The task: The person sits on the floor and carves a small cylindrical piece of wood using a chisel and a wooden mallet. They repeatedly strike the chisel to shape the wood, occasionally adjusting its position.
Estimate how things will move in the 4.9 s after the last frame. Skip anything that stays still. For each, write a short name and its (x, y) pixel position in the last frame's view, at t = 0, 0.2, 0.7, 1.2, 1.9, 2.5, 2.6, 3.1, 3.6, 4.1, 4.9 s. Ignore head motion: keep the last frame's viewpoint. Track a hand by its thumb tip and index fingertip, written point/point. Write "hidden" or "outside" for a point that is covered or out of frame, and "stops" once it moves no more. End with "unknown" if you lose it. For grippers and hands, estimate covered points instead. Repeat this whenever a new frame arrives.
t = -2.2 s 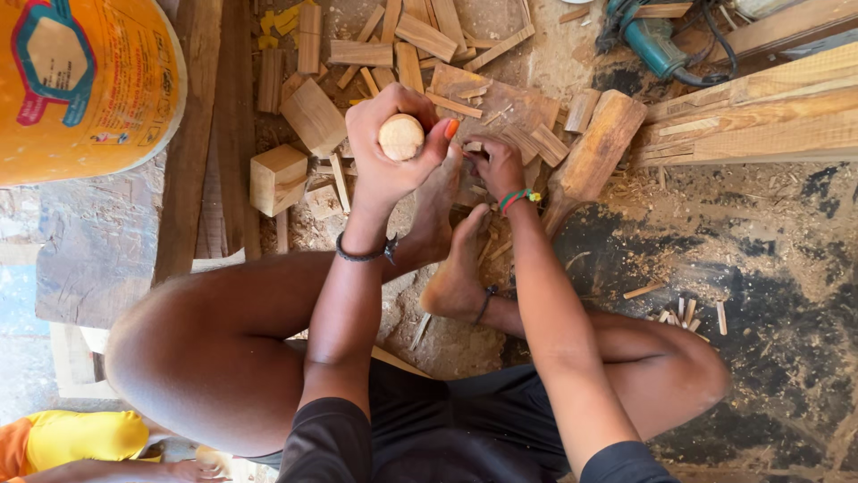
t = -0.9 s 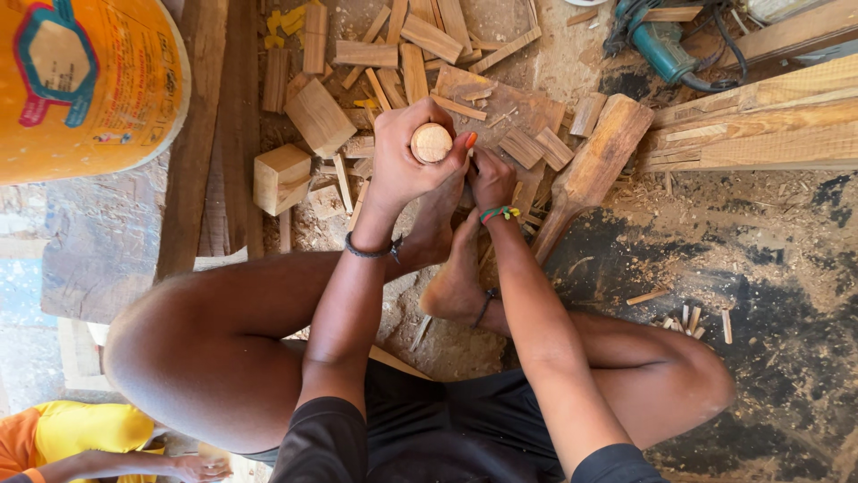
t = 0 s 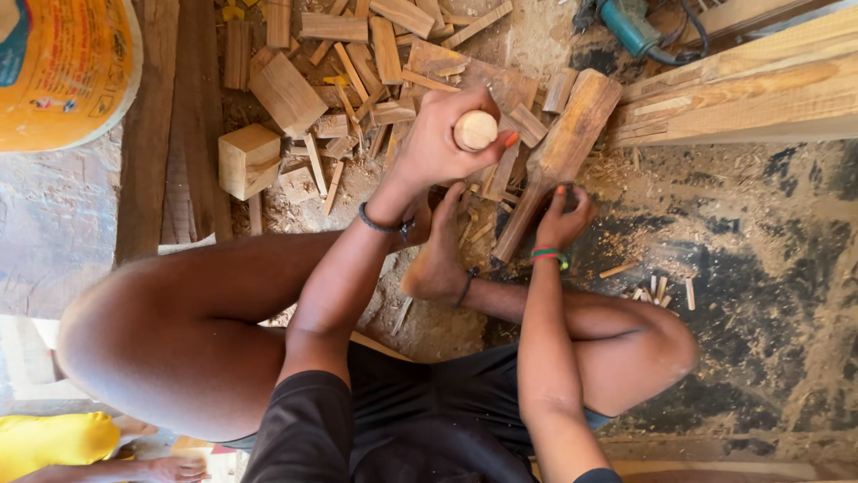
chisel with round wooden handle: (475, 130) (473, 125) (479, 114) (489, 80) (505, 79) (512, 99) (515, 92) (498, 106) (469, 117) (457, 123) (437, 133)
wooden mallet: (568, 142) (567, 149) (573, 148) (577, 158) (697, 206) (832, 292) (695, 201) (746, 183) (580, 174) (550, 158) (583, 129)
left hand: (511, 139)/(485, 130) (514, 134)/(488, 126) (511, 122)/(490, 111) (519, 100)/(495, 86) (530, 96)/(514, 82) (537, 120)/(514, 100) (535, 114)/(512, 96) (522, 124)/(502, 109) (492, 136)/(490, 98) (498, 134)/(498, 120) (477, 128)/(461, 126)
right hand: (563, 187)/(576, 188) (558, 193)/(556, 194) (540, 190)/(541, 187) (544, 196)/(552, 194) (592, 230)/(645, 207) (721, 220)/(851, 198) (633, 207)/(749, 160) (668, 221)/(799, 188) (600, 207)/(696, 128) (591, 196)/(670, 123) (555, 187)/(628, 156)

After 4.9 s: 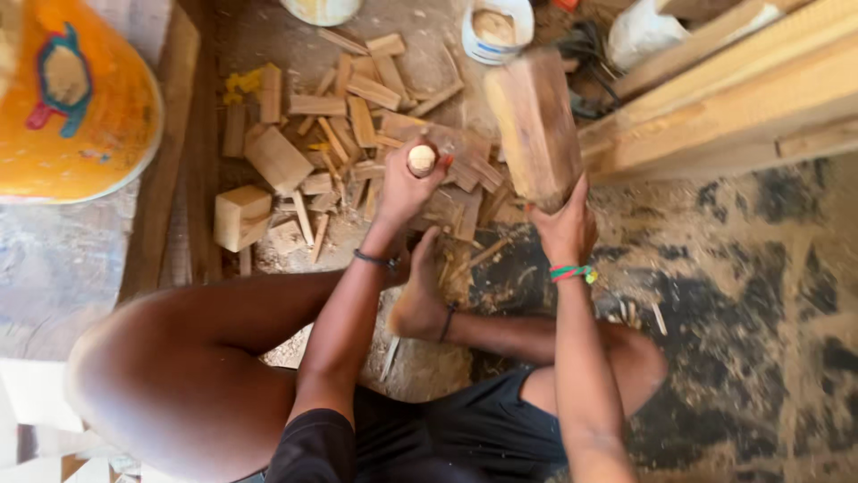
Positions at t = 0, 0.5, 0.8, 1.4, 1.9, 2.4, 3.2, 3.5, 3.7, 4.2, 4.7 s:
chisel with round wooden handle: (421, 161) (297, 131) (365, 152) (409, 166) (418, 162) (352, 156) (363, 156) (414, 145) (413, 141) (403, 144) (409, 147)
wooden mallet: (539, 141) (537, 121) (553, 142) stops
small flat wooden block: (485, 172) (485, 172) (485, 172) (485, 172) (485, 172) (485, 172) (485, 172) (485, 145) (498, 134) (452, 136) hidden
left hand: (453, 154)/(440, 153) (323, 102)/(311, 112) (407, 125)/(389, 131) (451, 148)/(431, 153) (462, 145)/(439, 145) (400, 124)/(378, 136) (411, 127)/(393, 140) (452, 120)/(432, 131) (451, 118)/(431, 130) (439, 122)/(419, 130) (444, 131)/(423, 136)
right hand: (533, 202)/(591, 168) (495, 138)/(504, 122) (432, 172)/(426, 156) (619, 254)/(631, 242) (508, 165)/(519, 140) (489, 140)/(494, 148) (495, 163)/(511, 163) (480, 163)/(505, 139) (499, 150)/(505, 151) (468, 166)/(469, 152) (437, 169)/(446, 154)

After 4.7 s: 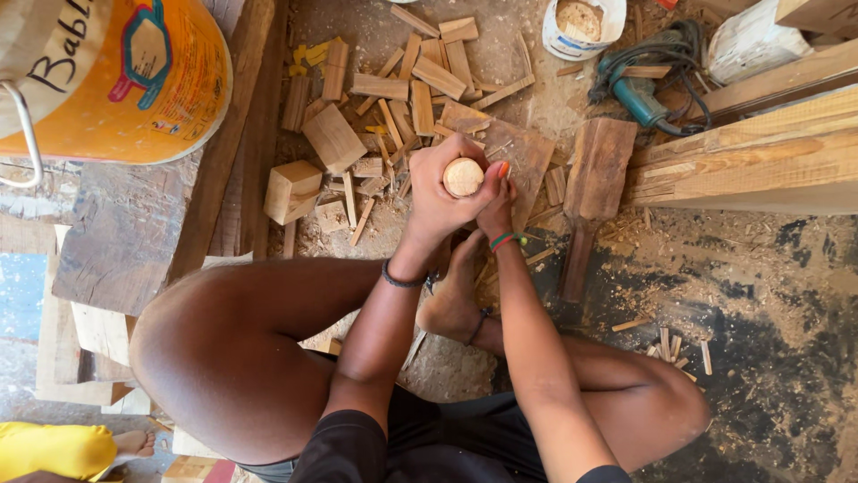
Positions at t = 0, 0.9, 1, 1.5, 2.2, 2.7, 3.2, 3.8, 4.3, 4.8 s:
chisel with round wooden handle: (463, 177) (480, 181) (487, 182) (526, 188) (538, 194) (512, 128) (547, 178) (551, 176) (546, 187) (537, 186)
wooden mallet: (597, 181) (597, 181) (597, 181) (597, 181) (602, 193) (611, 200) (821, 364) outside outside (585, 345)
left hand: (503, 167)/(479, 168) (515, 176)/(495, 173) (523, 179)/(500, 176) (559, 195)/(537, 186) (560, 208)/(547, 194) (541, 143)/(530, 139) (566, 199)/(552, 181) (560, 206)/(565, 193) (563, 211)/(547, 194) (542, 204)/(545, 184)
right hand: (468, 182)/(479, 167) (468, 186)/(480, 156) (474, 186)/(489, 156) (583, 254)/(603, 251) (564, 254)/(576, 262) (566, 258)/(566, 257) (618, 343)/(640, 331) (693, 427)/(727, 425) (723, 419)/(820, 430) (590, 322)/(636, 297)

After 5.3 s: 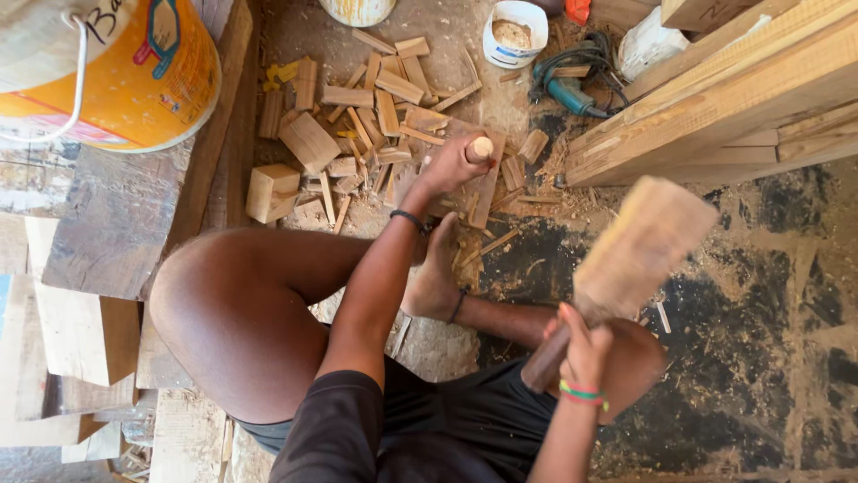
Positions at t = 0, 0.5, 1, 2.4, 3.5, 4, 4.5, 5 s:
chisel with round wooden handle: (479, 150) (478, 145) (489, 134) hidden (476, 130) (446, 102) (474, 118) (470, 119)
wooden mallet: (633, 262) (684, 370) (676, 348) (476, 151) (633, 278) (626, 279) (662, 253) (535, 136)
left hand: (490, 166)/(484, 154) (493, 159)/(482, 151) (506, 145)/(495, 139) (475, 166)/(470, 134) (496, 142)/(484, 133) (471, 121)/(465, 113) (494, 137)/(485, 128) (483, 138)/(475, 120)
right hand: (565, 305)/(565, 311) (614, 384)/(610, 385) (618, 379)/(612, 381) (544, 230)/(571, 198) (594, 332)/(588, 340) (590, 329)/(588, 336) (596, 310)/(594, 322) (567, 225)/(612, 207)

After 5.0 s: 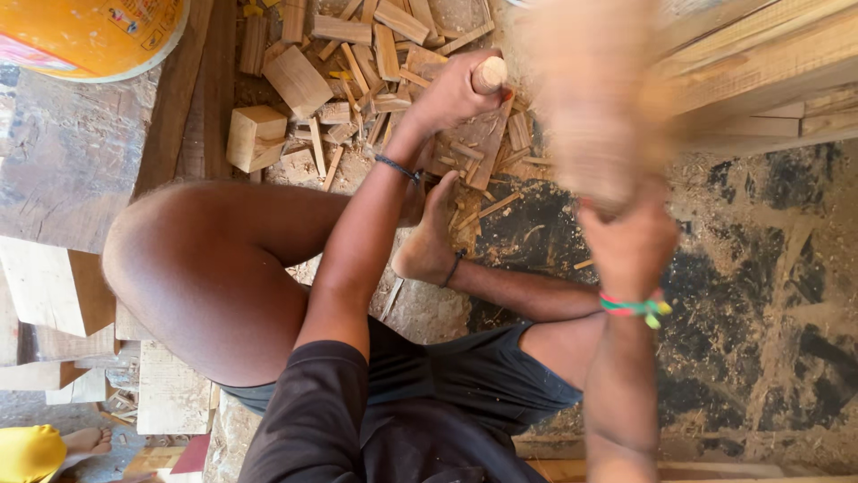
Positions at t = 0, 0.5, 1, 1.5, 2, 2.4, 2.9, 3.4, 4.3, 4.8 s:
chisel with round wooden handle: (489, 75) (474, 88) (497, 90) (488, 83) (490, 84) (480, 85) (480, 87) (479, 89) hidden hidden
wooden mallet: (601, 107) (568, 164) (624, 211) (606, 214) (699, 148) (551, 94) (516, 90) (584, 81) (502, 69) (505, 63)
left hand: (502, 97)/(495, 76) (491, 107)/(488, 90) (515, 105)/(500, 91) (508, 101)/(492, 85) (510, 100)/(491, 87) (503, 105)/(494, 82) (499, 114)/(501, 80) (500, 110)/(495, 98) (484, 117)/(488, 93) (479, 116)/(480, 83)
right hand: (585, 202)/(636, 186) (546, 237)/(575, 228) (566, 267)/(574, 267) (557, 271)/(570, 271) (612, 236)/(640, 227) (578, 180)/(629, 152) (550, 180)/(592, 157) (564, 173)/(609, 153) (539, 165)/(575, 124) (534, 154)/(571, 120)

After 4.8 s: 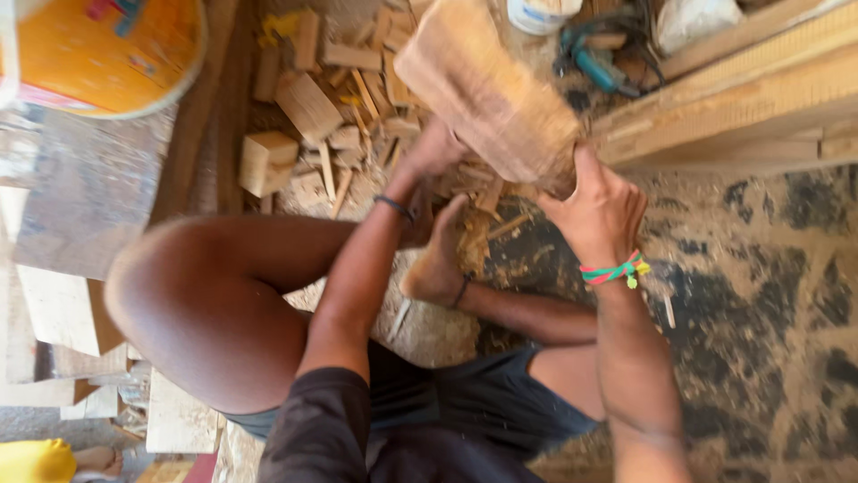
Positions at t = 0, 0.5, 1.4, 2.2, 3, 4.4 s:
chisel with round wooden handle: hidden hidden (399, 72) (373, 56) (408, 64) (417, 70)
wooden mallet: (499, 105) (480, 109) (564, 149) (549, 118) stops
left hand: (482, 139)/(483, 107) (477, 140)/(474, 122) (422, 49)/(414, 57) (412, 35)/(399, 48) (446, 51)/(431, 61) (450, 53)/(428, 64)
right hand: (536, 180)/(573, 147) (514, 186)/(548, 148) (553, 209)/(583, 200) (447, 140)/(441, 130) (470, 190)/(468, 174) (480, 176)/(482, 156)

